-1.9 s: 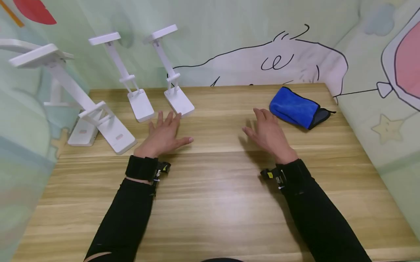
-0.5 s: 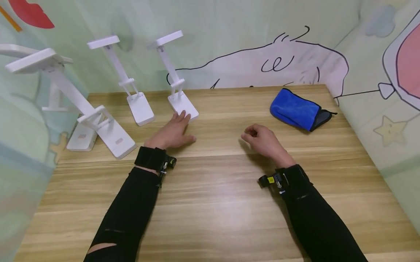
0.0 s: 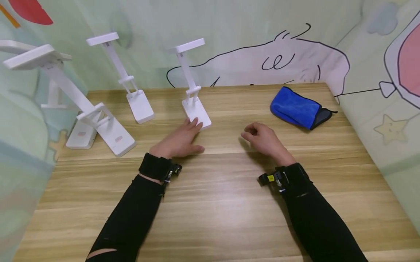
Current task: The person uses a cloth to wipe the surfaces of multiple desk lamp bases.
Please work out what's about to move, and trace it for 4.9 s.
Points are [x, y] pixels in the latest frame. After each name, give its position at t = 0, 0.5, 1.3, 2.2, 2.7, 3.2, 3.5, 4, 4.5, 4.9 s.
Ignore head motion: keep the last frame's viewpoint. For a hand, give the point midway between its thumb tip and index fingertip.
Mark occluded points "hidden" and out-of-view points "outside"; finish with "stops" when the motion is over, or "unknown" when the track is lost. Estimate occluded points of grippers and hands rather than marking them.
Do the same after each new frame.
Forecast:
white folding desk lamp: [193, 90] [205, 95] [213, 100] stops
blue and black cloth: [299, 109] [299, 109] [299, 109] [300, 107] [285, 108] [267, 115] [262, 122] [255, 133] [255, 121] [239, 125]
left hand: [208, 135] [213, 142] [213, 139] [212, 133] stops
right hand: [248, 132] [248, 132] [247, 132] [286, 106] [292, 115] [273, 122] [266, 118] [258, 133] [260, 117] [244, 124]

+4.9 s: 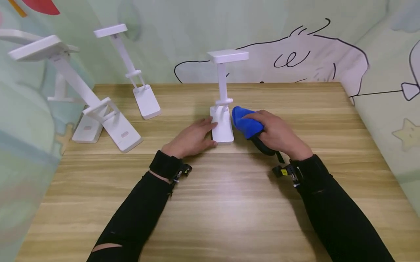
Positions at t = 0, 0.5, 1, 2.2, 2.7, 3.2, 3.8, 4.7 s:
blue and black cloth: [249, 125] [229, 126] [234, 125] [233, 125] [228, 124] [230, 123] [231, 124] [238, 132]
right hand: [255, 124] [227, 128] [239, 123] [236, 129] [231, 124] [233, 124] [234, 126] [240, 133]

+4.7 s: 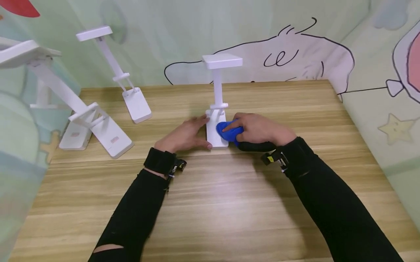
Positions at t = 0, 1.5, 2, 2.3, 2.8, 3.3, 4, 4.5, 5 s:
blue and black cloth: [230, 133] [234, 125] [243, 110] [230, 107] [231, 116] [236, 139] [227, 140] [227, 127] [237, 115]
right hand: [232, 133] [235, 127] [244, 110] [232, 104] [235, 111] [241, 140] [231, 141] [233, 128] [241, 114]

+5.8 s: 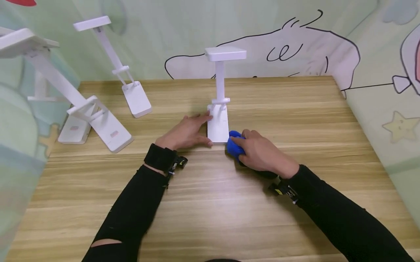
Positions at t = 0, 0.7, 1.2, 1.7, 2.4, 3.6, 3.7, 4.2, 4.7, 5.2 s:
blue and black cloth: [234, 145] [221, 132] [219, 151] [231, 146] [227, 143] [216, 133] [210, 135] [200, 120] [212, 120] [211, 126]
left hand: [217, 129] [216, 130] [217, 126] [216, 126] [218, 129] [226, 133] [218, 129] [199, 119] [213, 123] [211, 122]
right hand: [240, 146] [226, 134] [225, 157] [237, 149] [229, 142] [221, 128] [217, 131] [228, 125] [221, 133] [222, 132]

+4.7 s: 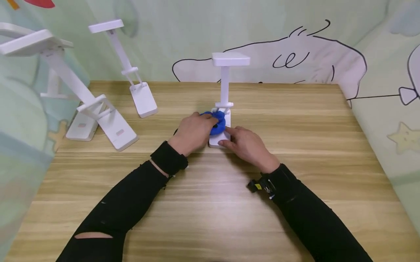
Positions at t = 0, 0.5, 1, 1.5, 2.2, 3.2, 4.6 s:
blue and black cloth: [217, 123] [215, 129] [218, 123] [204, 122] [205, 99] [210, 113] [208, 133]
left hand: [217, 126] [215, 125] [222, 127] [206, 126] [208, 101] [213, 120] [212, 137]
right hand: [225, 136] [226, 135] [225, 137] [226, 135] [226, 135] [227, 135] [230, 124]

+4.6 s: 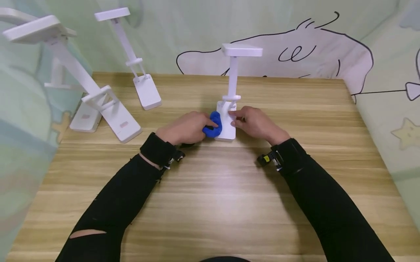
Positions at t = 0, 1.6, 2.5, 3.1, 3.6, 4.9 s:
blue and black cloth: [213, 127] [214, 130] [206, 111] [225, 124] [224, 129] [201, 128]
left hand: [216, 131] [218, 132] [214, 109] [230, 133] [233, 148] [212, 142]
right hand: [235, 118] [236, 106] [235, 106] [235, 106] [235, 107] [229, 132]

